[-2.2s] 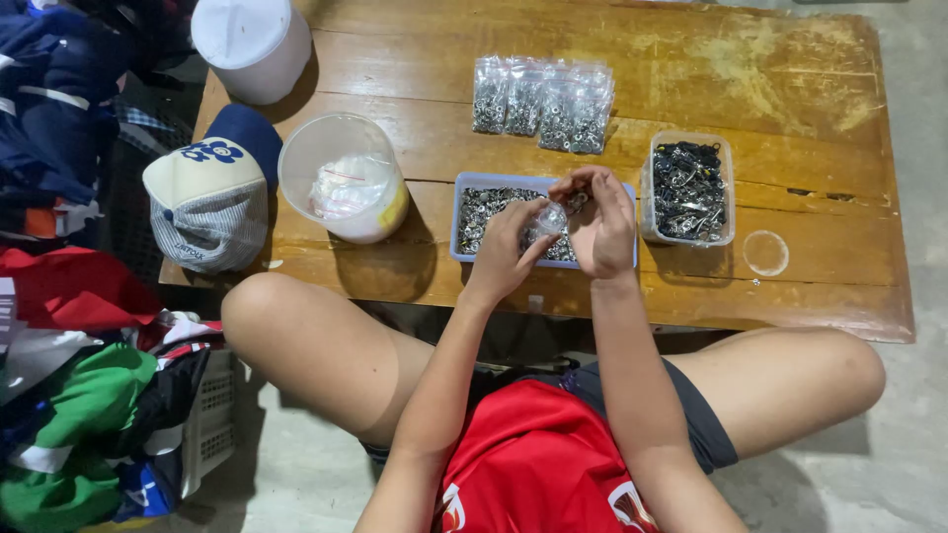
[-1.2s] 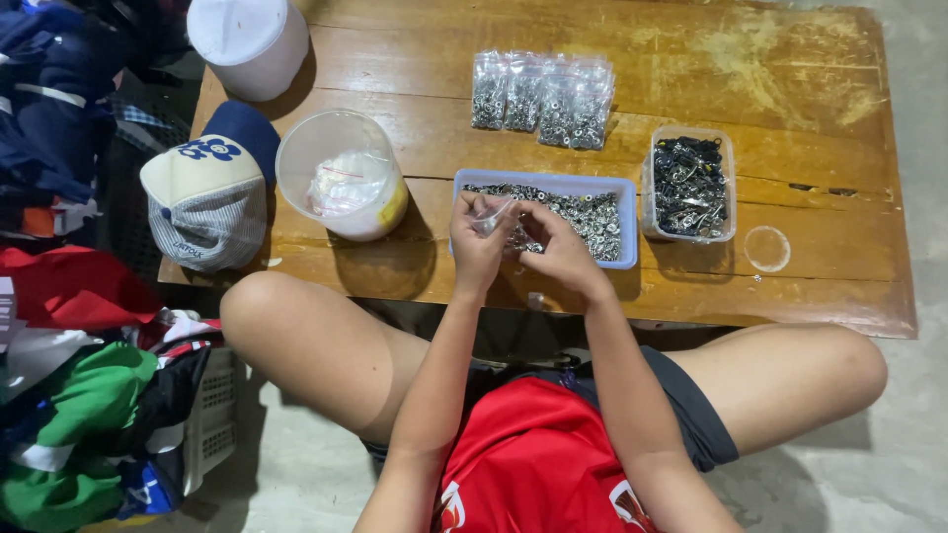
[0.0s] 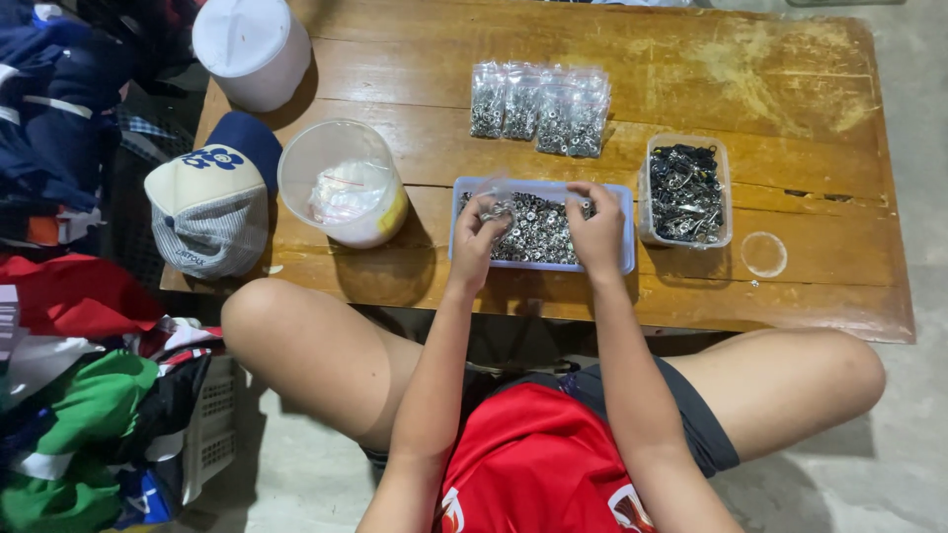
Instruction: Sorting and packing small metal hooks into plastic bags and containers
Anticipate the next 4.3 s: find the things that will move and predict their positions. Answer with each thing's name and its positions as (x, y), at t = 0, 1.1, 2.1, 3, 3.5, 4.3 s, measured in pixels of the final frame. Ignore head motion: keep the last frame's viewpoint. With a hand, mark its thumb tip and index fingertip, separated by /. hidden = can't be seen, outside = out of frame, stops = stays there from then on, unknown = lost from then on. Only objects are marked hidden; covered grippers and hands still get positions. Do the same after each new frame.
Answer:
small clear zip bag of metal hooks: (493, 212) (501, 218) (524, 239) (491, 232) (530, 229) (527, 231)
left hand: (508, 216)/(503, 210) (501, 223)/(516, 194) (553, 252)/(541, 221) (461, 204)/(501, 188) (550, 239)/(540, 206) (548, 240)/(544, 211)
right hand: (568, 200)/(565, 189) (562, 209)/(558, 196) (531, 230)/(535, 225) (564, 225)/(553, 218) (559, 211)/(549, 202) (551, 218)/(528, 210)

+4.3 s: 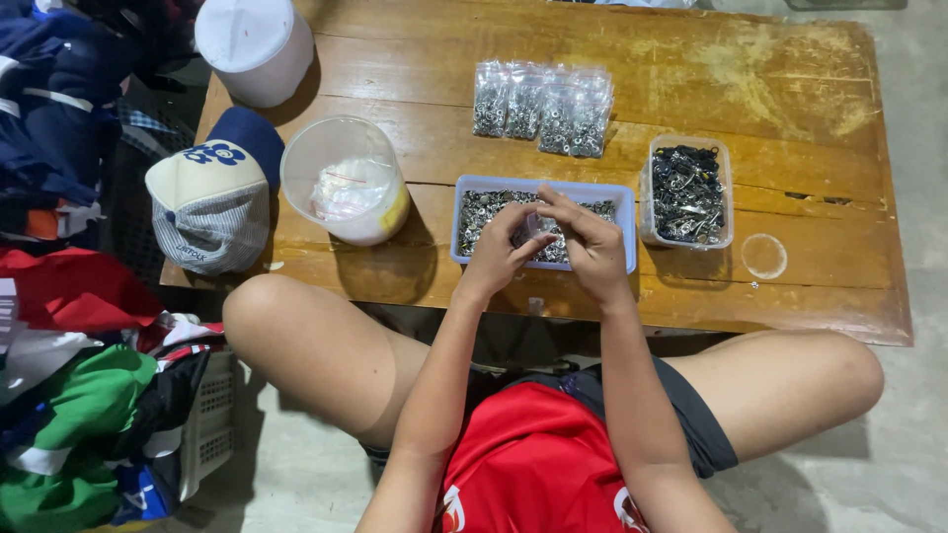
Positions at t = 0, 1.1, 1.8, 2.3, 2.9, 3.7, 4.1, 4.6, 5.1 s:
small clear zip bag of metal hooks: (532, 230) (530, 215) (538, 216) (575, 143) (524, 113) stops
left hand: (552, 239)/(549, 210) (534, 225)/(527, 224) (538, 228)/(531, 232) (501, 196)/(508, 189) stops
right hand: (556, 216)/(533, 209) (530, 242)/(540, 205) (542, 233)/(548, 226) (569, 172)/(576, 168) (526, 129)/(536, 122) (515, 146)/(519, 141) (551, 113)/(547, 112) (522, 151)/(514, 150) (531, 146)/(523, 142)

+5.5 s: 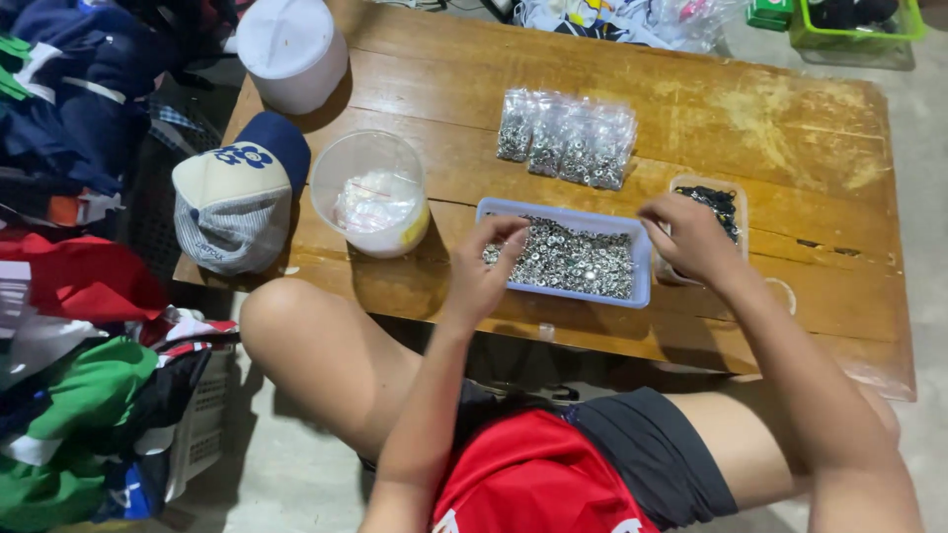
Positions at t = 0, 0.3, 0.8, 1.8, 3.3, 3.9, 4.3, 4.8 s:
small clear zip bag: hidden hidden hidden (574, 256) (554, 259) (546, 270) (545, 271) (551, 253)
left hand: (523, 230)/(523, 218) (389, 165)/(379, 155) (376, 180)/(373, 176) (557, 247)/(560, 241) (557, 276)/(558, 223) (558, 264)/(552, 253) (562, 264)/(561, 240) (567, 266)/(567, 232)
right hand: (644, 220)/(639, 214) (665, 242)/(662, 233) (650, 249)/(645, 242) (592, 267)/(590, 265) (617, 275)/(592, 260) (619, 272)/(598, 256) (610, 275)/(600, 251) (608, 274)/(603, 240)

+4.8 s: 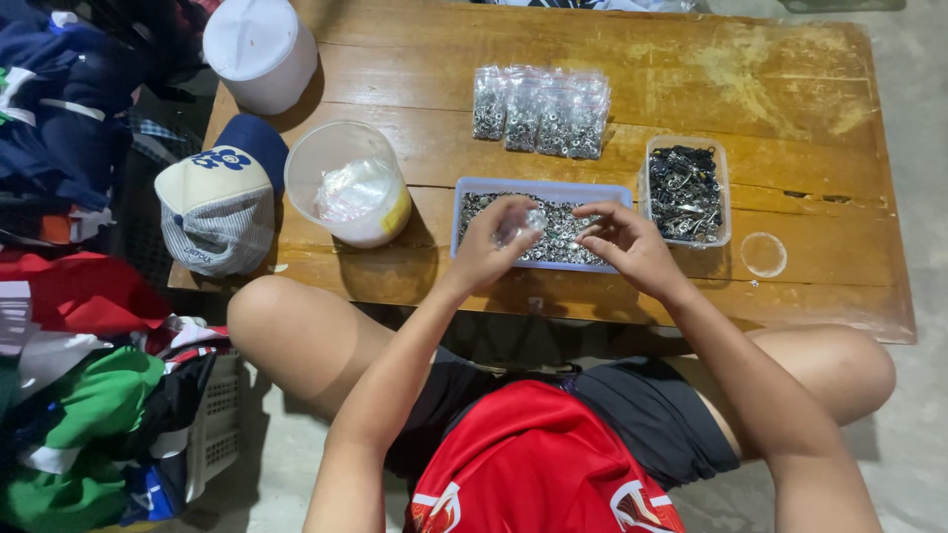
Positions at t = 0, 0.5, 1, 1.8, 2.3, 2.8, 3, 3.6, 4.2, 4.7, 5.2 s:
small clear zip bag: (524, 227) (545, 249) (562, 216) (537, 237) (449, 199) (428, 189) (429, 187) (446, 191) (464, 191) (463, 190) (491, 204)
left hand: (540, 238)/(539, 204) (544, 261)/(560, 220) (529, 215)/(526, 208) (553, 247)/(553, 208) (474, 189)/(448, 164) (442, 178)/(422, 150) (446, 179)/(425, 152) (459, 187)/(443, 157) (482, 196)/(465, 161) (481, 195)/(460, 157) (515, 214)/(498, 171)
right hand: (584, 243)/(576, 209) (554, 263)/(551, 259) (605, 215)/(594, 212) (553, 256)/(547, 248) (537, 221)/(528, 213) (465, 246)/(464, 210) (472, 242)/(470, 213) (571, 243)/(563, 237) (555, 244)/(534, 236) (527, 228)/(510, 219) (539, 221)/(533, 228)

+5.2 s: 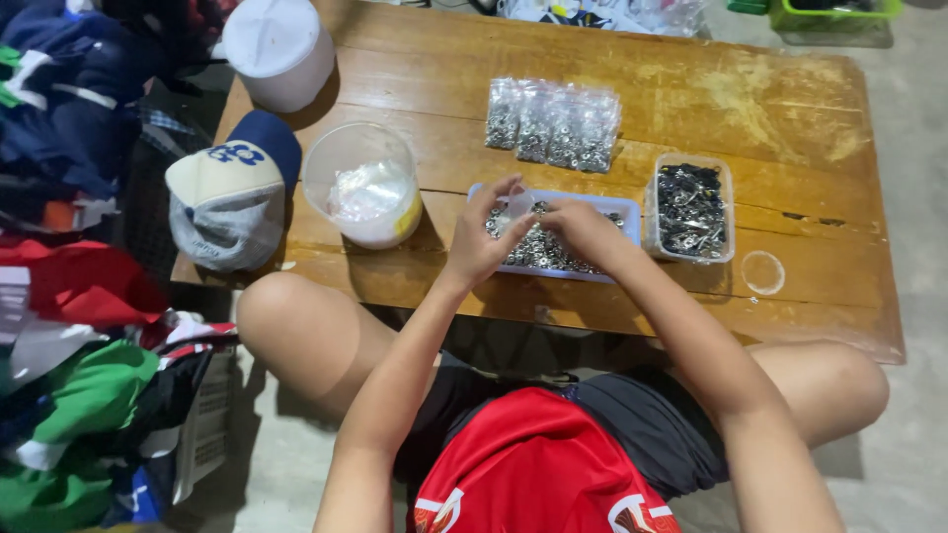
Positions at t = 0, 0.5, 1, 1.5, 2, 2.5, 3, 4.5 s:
small clear zip bag: (512, 209) (528, 212) (528, 212) (538, 230) (540, 232) (541, 238) (535, 219) (464, 202)
left hand: (537, 219)/(521, 176) (547, 226)/(535, 187) (548, 228)/(533, 193) (560, 245)/(550, 202) (563, 250)/(555, 208) (559, 251)/(556, 213) (551, 225)/(544, 196) (443, 174)/(469, 158)
right hand: (551, 229)/(545, 235) (568, 245)/(551, 223) (574, 240)/(562, 241) (579, 214)/(575, 204) (565, 222)/(559, 217) (564, 225)/(551, 227) (574, 212)/(565, 206) (544, 238)/(534, 234)

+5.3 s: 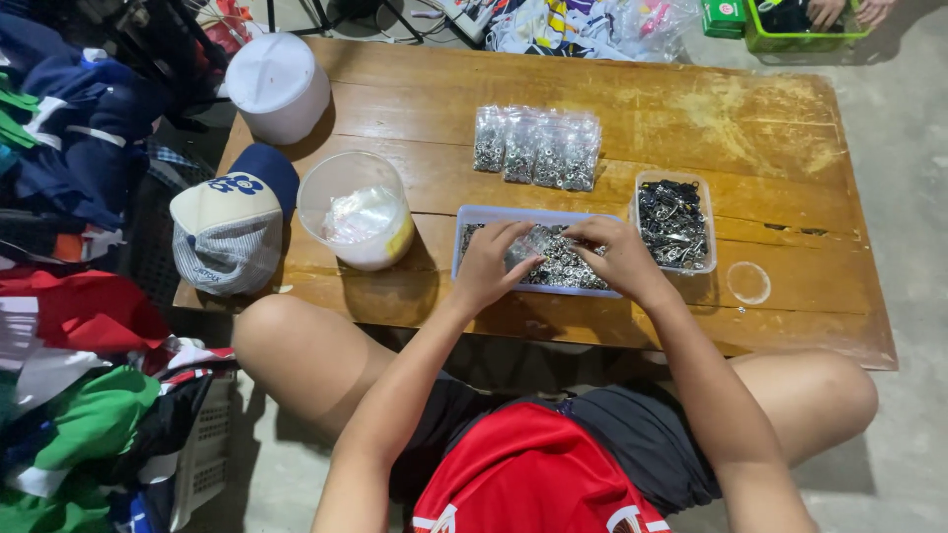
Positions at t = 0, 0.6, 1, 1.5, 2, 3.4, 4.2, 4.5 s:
small clear zip bag: (520, 253) (532, 254) (531, 254) (528, 256) (514, 240) (485, 233) (527, 244) (535, 247)
left hand: (541, 259)/(535, 224) (543, 264)/(537, 227) (543, 263)/(537, 228) (542, 264)/(537, 229) (534, 242)/(525, 213) (477, 212)/(486, 196) (543, 251)/(538, 217) (542, 258)/(541, 225)
right hand: (568, 247)/(562, 235) (550, 255)/(544, 238) (550, 253)/(543, 239) (547, 246)/(537, 236) (558, 239)/(551, 233) (559, 253)/(552, 243) (565, 251)/(557, 239) (564, 247)/(559, 230)

